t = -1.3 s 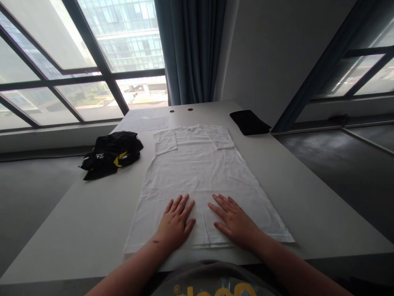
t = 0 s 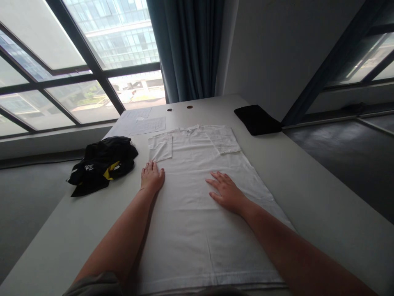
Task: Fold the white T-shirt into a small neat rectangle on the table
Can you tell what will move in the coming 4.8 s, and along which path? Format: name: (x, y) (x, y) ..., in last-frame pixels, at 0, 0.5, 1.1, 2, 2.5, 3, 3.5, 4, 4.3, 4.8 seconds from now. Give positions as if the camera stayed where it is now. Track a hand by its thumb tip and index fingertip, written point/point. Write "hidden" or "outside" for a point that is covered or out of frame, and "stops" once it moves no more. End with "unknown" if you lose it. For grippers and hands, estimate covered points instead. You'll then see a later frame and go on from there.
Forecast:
left hand: (162, 170)/(155, 163) (173, 157)/(169, 150) (167, 152)/(161, 146) (156, 163)/(151, 157) (148, 181)/(146, 171) (145, 187)/(141, 177) stops

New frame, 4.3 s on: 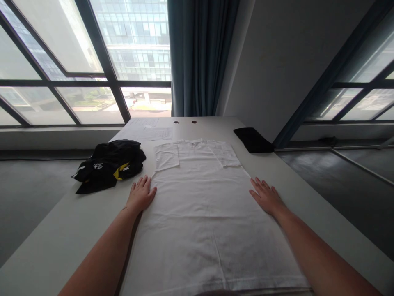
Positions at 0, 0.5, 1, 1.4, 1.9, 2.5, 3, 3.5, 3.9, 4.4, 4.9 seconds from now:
white T-shirt: (201, 197) (201, 197) (201, 197) (201, 197) (201, 197) (202, 194) (202, 190) (203, 188) (215, 188) stops
left hand: (154, 188)/(151, 178) (153, 189)/(149, 179) (202, 234)/(201, 213) (171, 255)/(177, 233) (131, 270)/(130, 260) (130, 266)/(132, 249) (131, 276)/(123, 284) (137, 280)/(127, 287) (167, 278)/(165, 280) (185, 253)/(185, 225) (182, 238)/(183, 212)
right hand: (251, 190)/(251, 180) (259, 193)/(258, 185) (218, 213)/(215, 197) (211, 240)/(204, 218) (208, 235)/(201, 217) (153, 167)/(155, 164) (152, 162)/(152, 157) unknown

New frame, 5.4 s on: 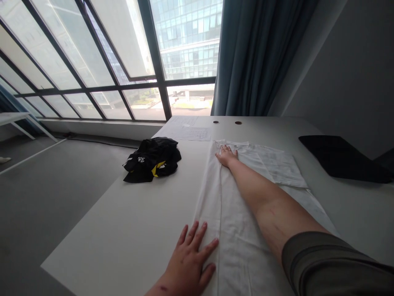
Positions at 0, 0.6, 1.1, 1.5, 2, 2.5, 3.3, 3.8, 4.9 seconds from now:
white T-shirt: (255, 201) (255, 201) (255, 201) (255, 201) (255, 201) (255, 201) (256, 219) (232, 213) (231, 213)
left hand: (210, 267)/(219, 241) (207, 262)/(218, 240) (216, 265)/(218, 241) (226, 288)/(229, 253) (220, 281)/(230, 260) outside outside outside (245, 270)/(250, 249)
right hand: (216, 153)/(221, 146) (297, 194)/(293, 181) (319, 224)/(313, 207) (319, 223)/(315, 206) (325, 227)/(309, 212) (390, 223)/(338, 208) (343, 186)/(312, 179) (291, 166)/(288, 167) (241, 163)/(240, 157)

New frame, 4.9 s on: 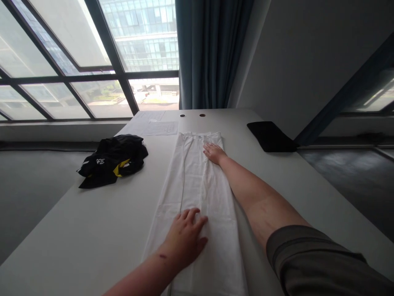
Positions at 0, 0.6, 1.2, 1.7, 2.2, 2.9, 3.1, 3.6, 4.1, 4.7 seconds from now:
white T-shirt: (198, 196) (196, 191) (193, 194) (196, 198) (198, 203) (200, 202) (201, 202) stops
left hand: (203, 237)/(207, 219) (199, 220)/(203, 214) (198, 221)/(201, 218) (187, 268)/(192, 256) (166, 288)/(169, 286) (174, 289)/(180, 279) (170, 288)/(178, 277) (159, 284)/(170, 278) (152, 281)/(169, 272) (161, 268)/(172, 256)
right hand: (204, 151)/(204, 145) (200, 150)/(201, 143) (207, 217)/(199, 197) outside/(223, 288) (246, 289)/(236, 288) outside/(233, 293) outside/(231, 289) (219, 291)/(208, 257) (266, 290)/(243, 264) (261, 271)/(246, 249)

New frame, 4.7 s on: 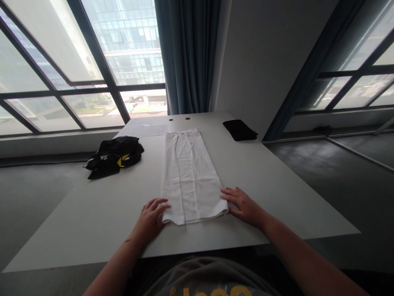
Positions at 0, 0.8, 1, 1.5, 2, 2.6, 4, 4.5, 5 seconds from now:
white T-shirt: (189, 173) (189, 173) (190, 173) (193, 175) (193, 171) (191, 171) (193, 192) (192, 192) (193, 186)
left hand: (163, 216)/(170, 208) (163, 210)/(169, 204) (163, 217)/(172, 214) (166, 182)/(167, 185) (165, 178)/(163, 178) (182, 186)/(181, 176) (172, 177)/(172, 170) (172, 154)/(172, 151) (170, 149)/(169, 145)
right hand: (229, 208)/(220, 198) (219, 211)/(214, 205) (224, 212)/(216, 209) (220, 175)/(220, 181) (217, 175)/(218, 175) (200, 187)/(198, 176) (210, 175)/(209, 167) (206, 150)/(205, 145) (209, 144)/(208, 141)

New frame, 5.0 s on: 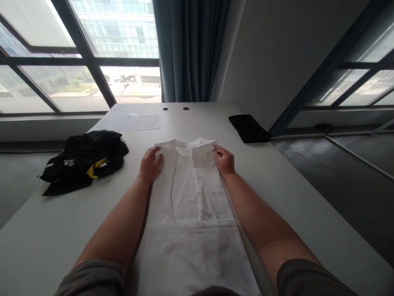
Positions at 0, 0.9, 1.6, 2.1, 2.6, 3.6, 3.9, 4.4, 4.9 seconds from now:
white T-shirt: (191, 210) (192, 228) stops
left hand: (161, 156)/(160, 150) (151, 201)/(155, 203) (189, 190)/(186, 177) (158, 204)/(163, 193) (154, 188)/(158, 188) (152, 201)/(159, 200) (153, 202)/(161, 200) (153, 202)/(155, 196) (162, 203)/(160, 203)
right hand: (215, 151)/(213, 145) (226, 194)/(220, 198) (194, 185)/(191, 173) (195, 185)/(191, 176) (168, 215)/(163, 208) (178, 208)/(176, 207) (189, 201)/(187, 198) (192, 197)/(193, 199) (198, 197)/(195, 196)

